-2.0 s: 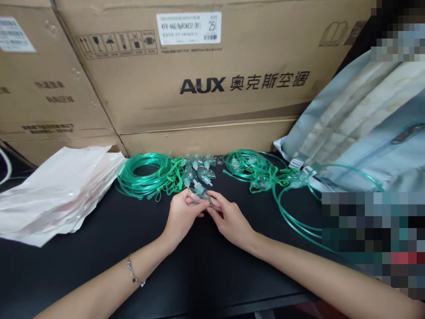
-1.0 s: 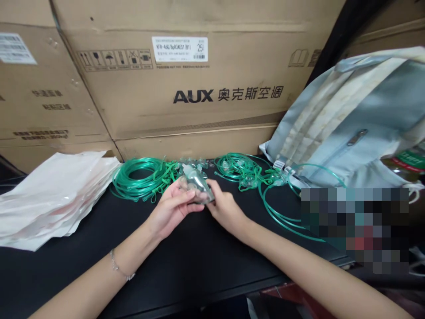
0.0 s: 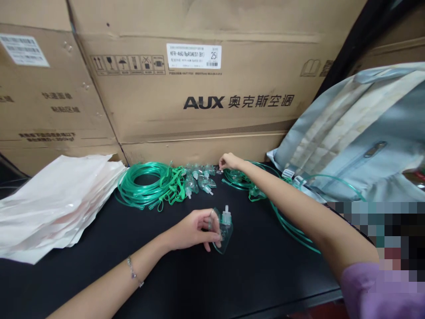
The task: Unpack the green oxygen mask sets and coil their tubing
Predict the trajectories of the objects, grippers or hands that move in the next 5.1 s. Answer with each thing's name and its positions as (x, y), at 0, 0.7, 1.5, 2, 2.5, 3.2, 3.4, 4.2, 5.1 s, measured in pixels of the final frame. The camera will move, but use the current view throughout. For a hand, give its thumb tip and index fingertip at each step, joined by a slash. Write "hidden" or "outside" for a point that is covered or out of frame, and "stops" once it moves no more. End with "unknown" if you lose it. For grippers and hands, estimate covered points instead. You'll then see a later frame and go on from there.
clear green oxygen mask: (223, 230) (223, 231) (225, 186) (217, 180) (218, 178) (216, 183) stops
clear green oxygen mask: (290, 188) (290, 188) (290, 188) (290, 188) (288, 187) (311, 208) hidden hidden (262, 187)
green oxygen tubing: (305, 226) (305, 226) (305, 226) (305, 226) (329, 229) (342, 286) (313, 307) (291, 247) (290, 262)
left hand: (224, 238)/(216, 231) (226, 240)/(216, 233) (223, 187)/(226, 190) (211, 186)/(213, 186) (240, 189)/(240, 186) (295, 231)/(285, 234) (262, 250)/(249, 255) (217, 219)/(199, 180) (200, 236)/(184, 263)
right hand: (218, 168)/(220, 167) (216, 167)/(218, 165) (236, 186)/(227, 176) (216, 187)/(223, 185) (290, 188)/(281, 181) (303, 227)/(297, 222) (283, 246)/(284, 243) (256, 215)/(266, 214) (262, 206)/(270, 209)

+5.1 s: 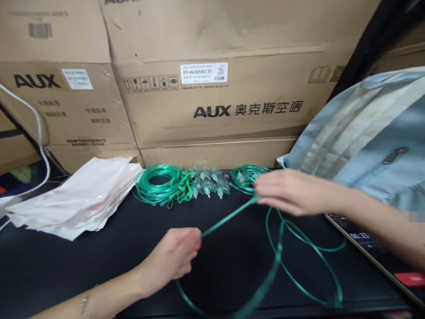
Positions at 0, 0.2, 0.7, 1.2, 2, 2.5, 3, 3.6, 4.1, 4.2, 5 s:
clear green oxygen mask: (262, 191) (261, 191) (221, 181) (207, 214) (223, 175) (244, 175) (241, 175) (211, 222) (195, 226) (193, 230) (198, 215)
green oxygen tubing: (276, 253) (260, 232) (287, 251) (293, 249) (291, 245) stops
green elastic strap: hidden hidden (207, 181) (190, 255) (225, 189) (247, 169) (237, 164) (212, 220) (216, 213) (216, 213) (213, 219)
left hand: (200, 228)/(186, 252) (195, 232)/(182, 253) (219, 193)/(219, 188) (211, 227)/(215, 212) (229, 164)/(231, 162) (238, 180)/(232, 171) (232, 184)/(226, 173) (215, 233)/(215, 213) (197, 233)/(200, 215) (196, 232)/(198, 217) (205, 224)/(201, 206)
right hand: (257, 206)/(267, 210) (261, 197)/(264, 201) (236, 198)/(226, 206) (223, 208)/(221, 214) (221, 213)/(222, 196) (244, 171)/(243, 169) (238, 169)/(237, 164) (219, 220)/(210, 218) (233, 203)/(231, 207) (234, 202)/(232, 207) (213, 211)/(212, 215)

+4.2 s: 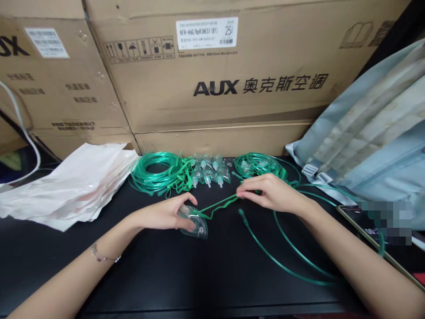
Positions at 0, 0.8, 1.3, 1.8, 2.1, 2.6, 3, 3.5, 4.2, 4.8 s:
clear green oxygen mask: (193, 222) (199, 207) (208, 211) (197, 204) (204, 211) (212, 220) (191, 210) (199, 208) (203, 205) (203, 205)
green elastic strap: (219, 205) (216, 211) (219, 215) (227, 208) (230, 214) (267, 216) (232, 214) (235, 195) (184, 146) (184, 149)
left hand: (197, 225)/(198, 208) (206, 216)/(203, 197) (212, 219)/(211, 207) (199, 208)/(199, 195) (206, 215)/(208, 202) (211, 220)/(212, 213) (200, 213)/(199, 208) (206, 218)/(198, 200) (177, 160)/(179, 162) (183, 152)/(179, 157)
right hand: (240, 194)/(237, 198) (216, 203)/(215, 206) (216, 210)/(223, 216) (242, 209)/(246, 215) (229, 206)/(231, 205) (215, 211)/(219, 214) (223, 205)/(222, 212) (222, 200)/(224, 195) (200, 105)/(196, 105) (195, 138)/(193, 141)

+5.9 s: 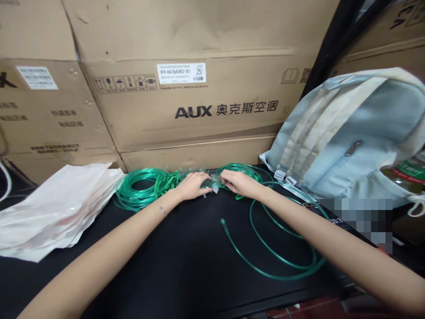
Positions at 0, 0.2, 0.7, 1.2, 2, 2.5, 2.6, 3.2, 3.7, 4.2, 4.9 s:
green oxygen tubing: (274, 237) (274, 237) (274, 237) (281, 246) (243, 264) (218, 246) (217, 243) (212, 261) (220, 264) (230, 263) (221, 255)
left hand: (211, 189)/(211, 180) (210, 190)/(210, 178) (228, 216)/(232, 207) (209, 237)/(212, 247) (185, 260)/(192, 256) (159, 264)/(155, 268) (153, 263)/(149, 267) (196, 238)/(207, 221) (218, 226)/(220, 201) (233, 226)/(243, 222) (192, 232)/(195, 239)
right hand: (226, 180)/(223, 184) (224, 182)/(219, 184) (257, 195)/(257, 188) (296, 263)/(286, 268) (251, 231)/(242, 238) (273, 233)/(256, 209) (274, 224)/(257, 206) (230, 234)/(220, 235) (246, 209)/(241, 210) (231, 216)/(218, 211) (233, 243)/(222, 236)

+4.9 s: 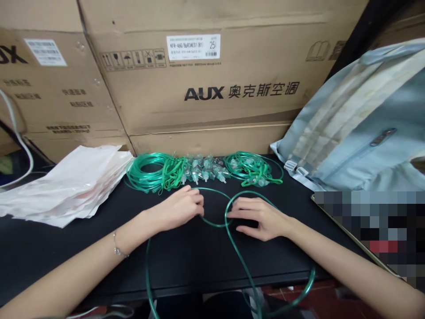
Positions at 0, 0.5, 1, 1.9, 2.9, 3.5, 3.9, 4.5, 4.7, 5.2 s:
green oxygen tubing: (227, 235) (213, 241) (203, 240) (193, 222) (210, 226) (208, 220) (213, 222) (218, 216) (217, 220) (216, 223)
left hand: (199, 213)/(201, 220) (201, 208)/(204, 209) (199, 201)/(205, 212) (175, 210)/(170, 201) (193, 196)/(195, 191) (191, 236)/(199, 207) (197, 250)/(217, 248) (206, 224)/(217, 226) (208, 224)/(219, 223) (179, 273)/(193, 270)
right hand: (239, 226)/(229, 219) (212, 207)/(205, 202) (216, 216)/(220, 211) (208, 215)/(209, 213) (211, 197)/(202, 197) (225, 201)/(215, 203) (224, 204)/(217, 205) (263, 278)/(260, 270) (251, 239)/(258, 245) (246, 248)/(256, 255)

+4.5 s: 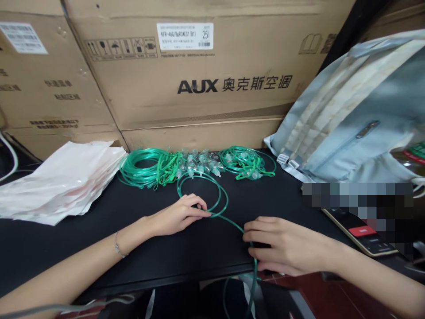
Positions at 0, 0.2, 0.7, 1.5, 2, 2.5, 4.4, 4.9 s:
green oxygen tubing: (212, 208) (212, 212) (211, 214) (204, 216) (205, 226) (208, 225) (206, 227) (216, 223)
left hand: (201, 216)/(212, 218) (204, 216)/(214, 215) (175, 263)/(189, 260) (142, 242)/(151, 235) (165, 240)/(159, 231) (186, 283)/(197, 284) (105, 97)/(135, 106) (189, 194)/(194, 185)
right hand: (256, 263)/(253, 256) (245, 228)/(251, 233) (239, 237)/(249, 243) (216, 222)/(203, 207) (220, 214)/(207, 222) (223, 211)/(208, 218) (235, 185)/(238, 185) (240, 198)/(236, 188)

